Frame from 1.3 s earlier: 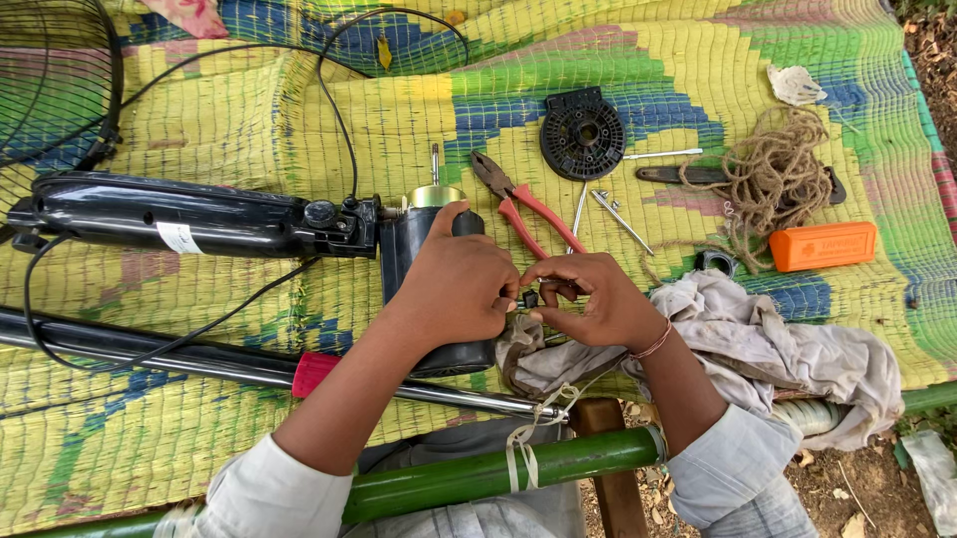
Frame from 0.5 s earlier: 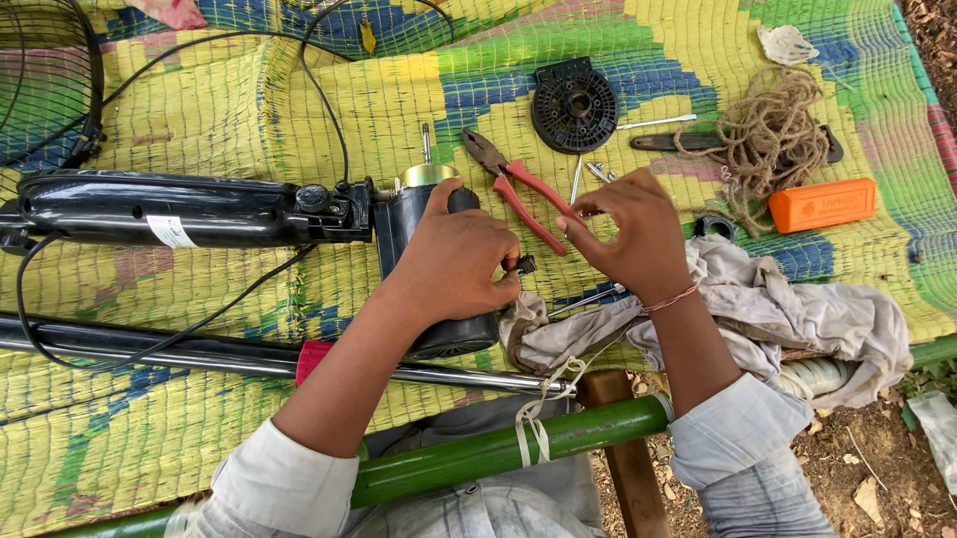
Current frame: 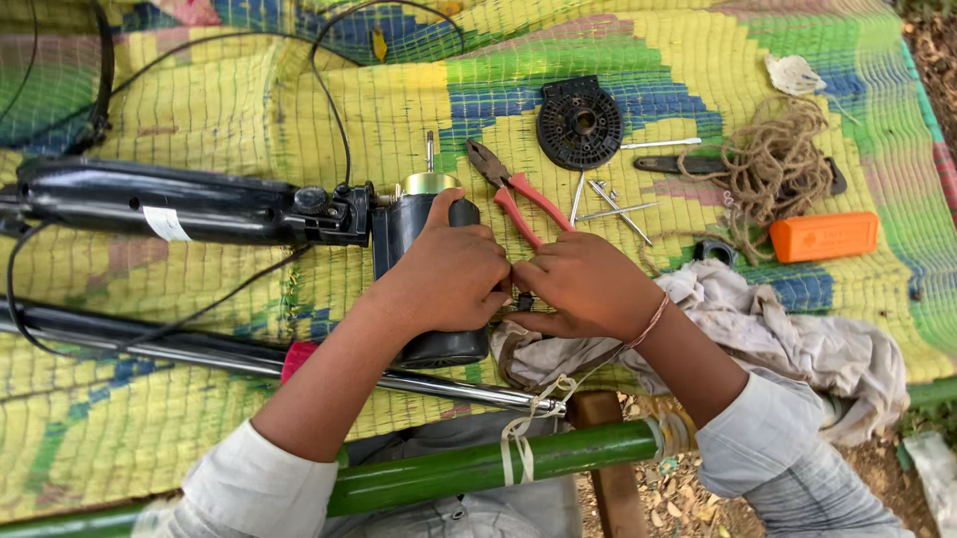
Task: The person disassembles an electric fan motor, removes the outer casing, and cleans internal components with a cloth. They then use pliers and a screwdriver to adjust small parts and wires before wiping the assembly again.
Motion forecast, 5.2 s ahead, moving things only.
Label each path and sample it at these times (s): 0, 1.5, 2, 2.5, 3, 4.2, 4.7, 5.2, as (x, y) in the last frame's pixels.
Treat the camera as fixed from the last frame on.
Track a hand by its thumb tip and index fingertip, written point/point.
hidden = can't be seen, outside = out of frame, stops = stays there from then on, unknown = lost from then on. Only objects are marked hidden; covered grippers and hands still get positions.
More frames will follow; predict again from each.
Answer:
black plastic motor cover: (428, 281) (429, 260) (426, 258) (424, 264) (423, 274) (420, 268) (391, 274) (438, 304)
fan motor with black neck housing: (251, 209) (304, 182) (306, 184) (295, 201) (286, 212) (316, 206) (266, 199) (283, 235)
small black knob with teal stem: (525, 300) (518, 318) (513, 321) (512, 296) (510, 300) (519, 325) (568, 319) (556, 310)
left hand: (490, 297)/(472, 295) (490, 287)/(484, 302) (471, 284)/(485, 300) (481, 283)/(484, 291) (476, 295)/(470, 306) (454, 308)/(453, 316) (440, 313)/(441, 327) (484, 328)/(485, 335)
right hand: (516, 323)/(532, 283) (516, 328)/(538, 304) (515, 329)/(539, 305) (511, 312)/(522, 296) (511, 288)/(526, 319) (520, 338)/(529, 314) (565, 342)/(569, 323) (545, 333)/(544, 314)

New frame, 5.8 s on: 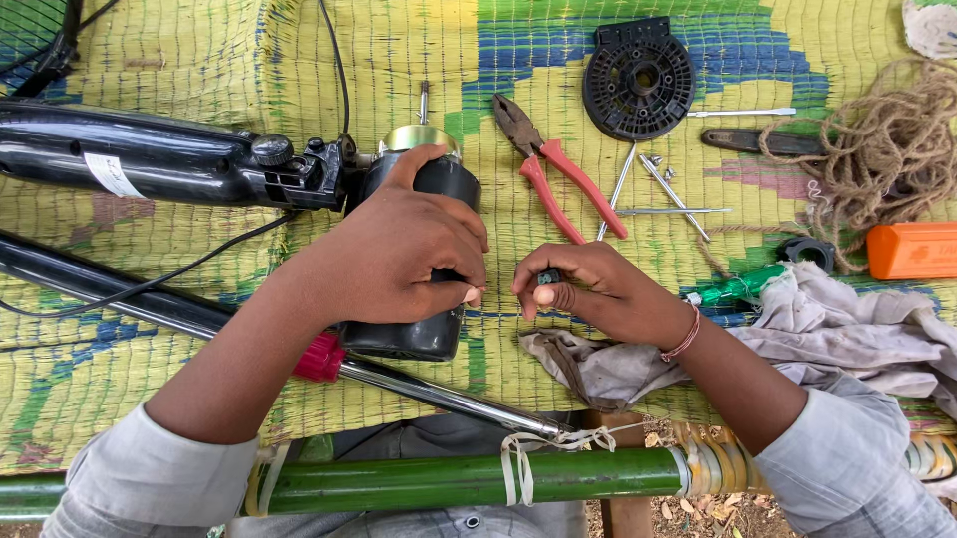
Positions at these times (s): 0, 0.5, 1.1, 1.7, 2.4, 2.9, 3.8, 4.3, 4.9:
black plastic motor cover: (410, 260) (409, 260) (409, 260) (410, 261) (409, 262) (398, 287) (378, 271) (572, 313) (780, 125)
fan motor with black neck housing: (224, 164) (228, 166) (229, 167) (229, 169) (230, 171) (203, 193) (177, 155) (200, 146) (180, 168)
small black knob with teal stem: (547, 276) (545, 280) (541, 282) (541, 280) (536, 278) hidden hidden (470, 224) (470, 224)
left hand: (463, 291)/(465, 301) (463, 290)/(466, 298) (462, 290)/(464, 300) (462, 290)/(464, 300) (466, 290)/(476, 296) (476, 266)/(491, 250) (334, 128)/(338, 124) (348, 116)/(347, 122) (335, 206)/(330, 163)
right hand: (534, 296)/(518, 296) (537, 296)/(523, 292) (532, 298)/(519, 295) (530, 297)/(516, 284) (526, 310)/(546, 286) (535, 240)/(550, 217) (415, 376)/(438, 177) (731, 451)/(674, 96) (706, 198)/(880, 50)

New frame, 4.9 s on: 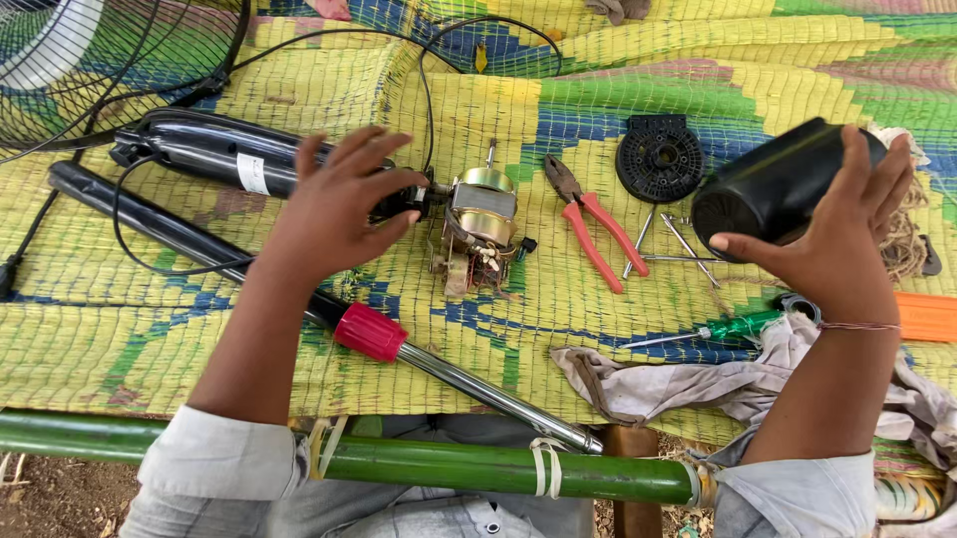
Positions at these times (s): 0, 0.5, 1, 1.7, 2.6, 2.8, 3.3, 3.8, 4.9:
fan motor with black neck housing: (307, 169) (312, 146) (328, 134) (312, 184) (288, 189) (288, 189) (302, 229) (295, 196) (295, 185)
small black knob with teal stem: (526, 245) (526, 245) (526, 245) (526, 245) (526, 245) (526, 245) (526, 245) (526, 245) (581, 205)
left hand: (412, 218)/(415, 184) (405, 125)/(360, 159) (416, 123)/(374, 130) (398, 192)/(376, 163) (426, 276)/(412, 157) (427, 261)/(406, 150) (471, 236)/(425, 177) (464, 185)/(408, 156) (463, 181)/(404, 174)
right hand: (719, 248)/(854, 140) (751, 179)/(750, 176) (527, 279)/(539, 202) (493, 298)/(502, 201) (492, 306)/(504, 194) (493, 297)/(518, 184) (514, 246)/(542, 142) (581, 243)/(580, 196) (572, 223)/(578, 190)

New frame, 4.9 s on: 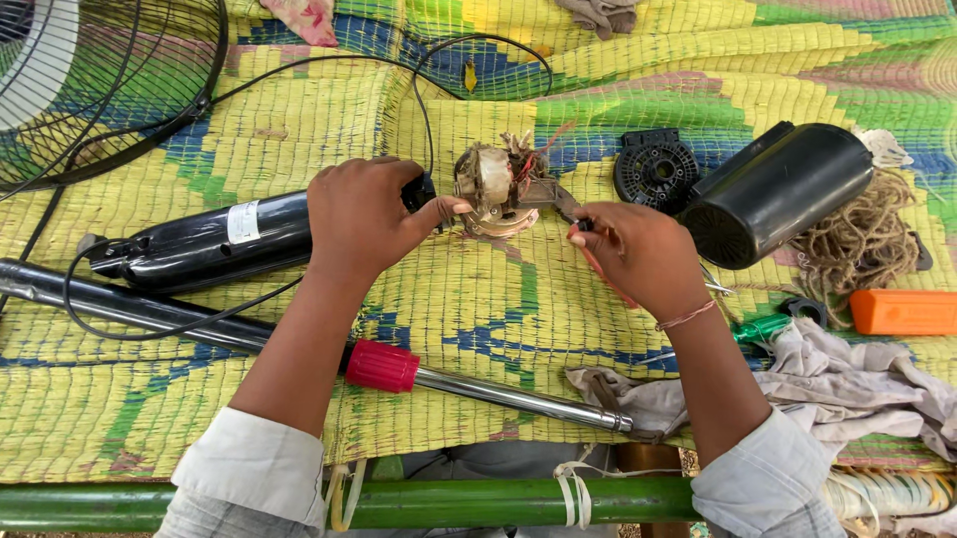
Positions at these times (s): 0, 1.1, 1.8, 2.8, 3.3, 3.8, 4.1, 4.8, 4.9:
black plastic motor cover: (778, 191) (778, 191) (778, 191) (819, 162) (785, 181) stops
fan motor with black neck housing: (307, 220) (314, 221) (314, 221) (315, 224) (320, 225) stops
small black knob with teal stem: (583, 226) (551, 214) (551, 214) (551, 214) (551, 214) (551, 214) (551, 214) hidden hidden
red-handled pliers: (586, 236) (591, 235) (631, 263) (527, 274) stops
right hand: (575, 242)/(578, 210) (583, 264)/(611, 223) (647, 272)/(640, 219) (768, 190)/(775, 180) (797, 195)/(791, 200) (872, 238)/(892, 231) outside (739, 417)/(736, 378) (747, 408)/(744, 376)

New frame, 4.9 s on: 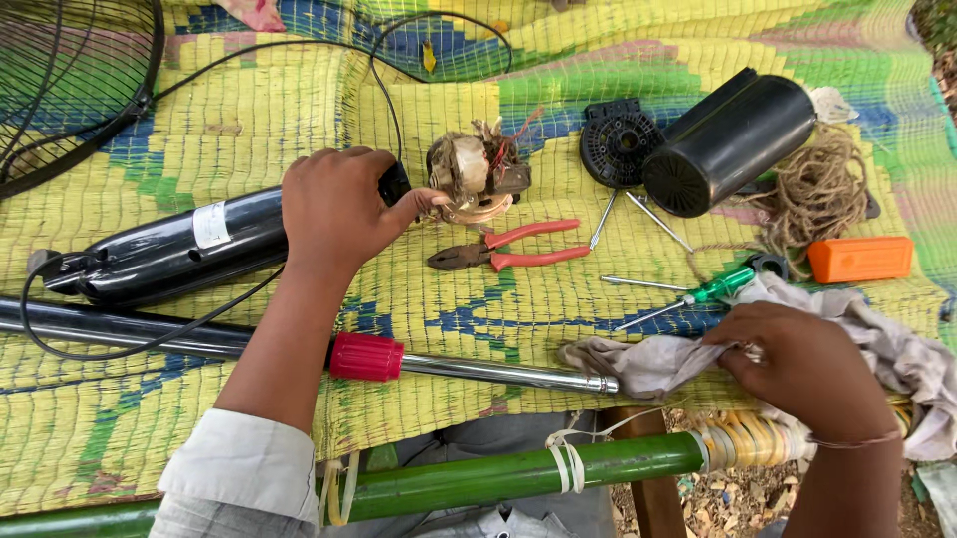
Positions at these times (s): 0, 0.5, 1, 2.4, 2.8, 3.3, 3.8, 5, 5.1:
dirty white cloth: (778, 341) (620, 283) (621, 278) (653, 324) (664, 323) (654, 364) (656, 353) (663, 357) (645, 360)
left hand: (442, 200)/(378, 197) (440, 215)/(385, 199) (450, 225)/(386, 200) (440, 203)/(383, 184) (422, 166)/(374, 178) (422, 161)/(373, 175) stops
right hand: (710, 362)/(706, 333) (623, 166)/(611, 162) (538, 174)/(517, 165) (549, 280)/(523, 259) (532, 185)/(540, 170) (437, 274)/(416, 251) (491, 221)/(503, 213) (506, 305)/(482, 295) (563, 312)/(545, 302)

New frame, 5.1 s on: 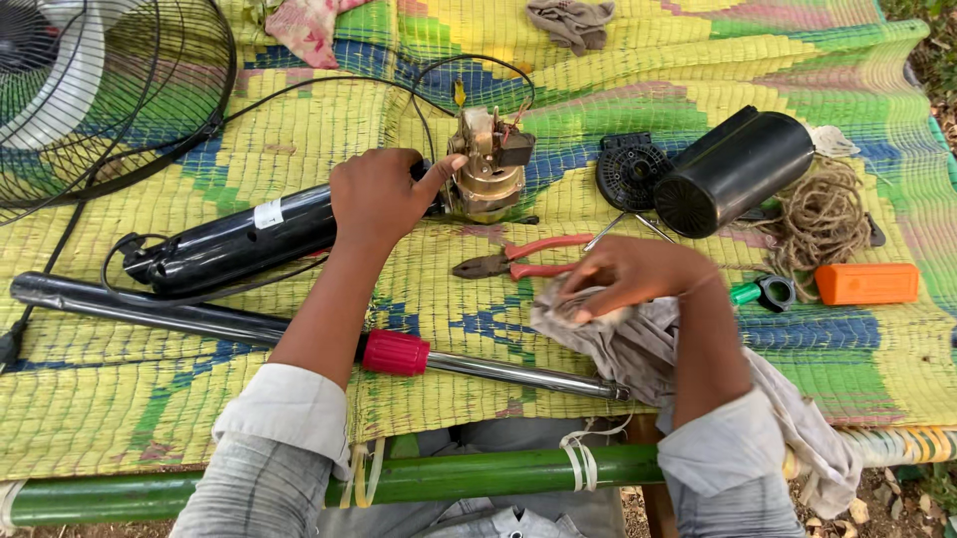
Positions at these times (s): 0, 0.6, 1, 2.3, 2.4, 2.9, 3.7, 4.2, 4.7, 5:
dirty white cloth: (658, 344) (681, 335) stops
right hand: (582, 307)/(564, 300) (529, 232)/(512, 210) (514, 236)/(506, 212) (528, 241)/(521, 242) (528, 244)/(526, 241) (515, 255)/(523, 257) (535, 220)/(546, 217) (520, 213)/(513, 223) (551, 202)/(554, 196) (487, 243)/(466, 191)

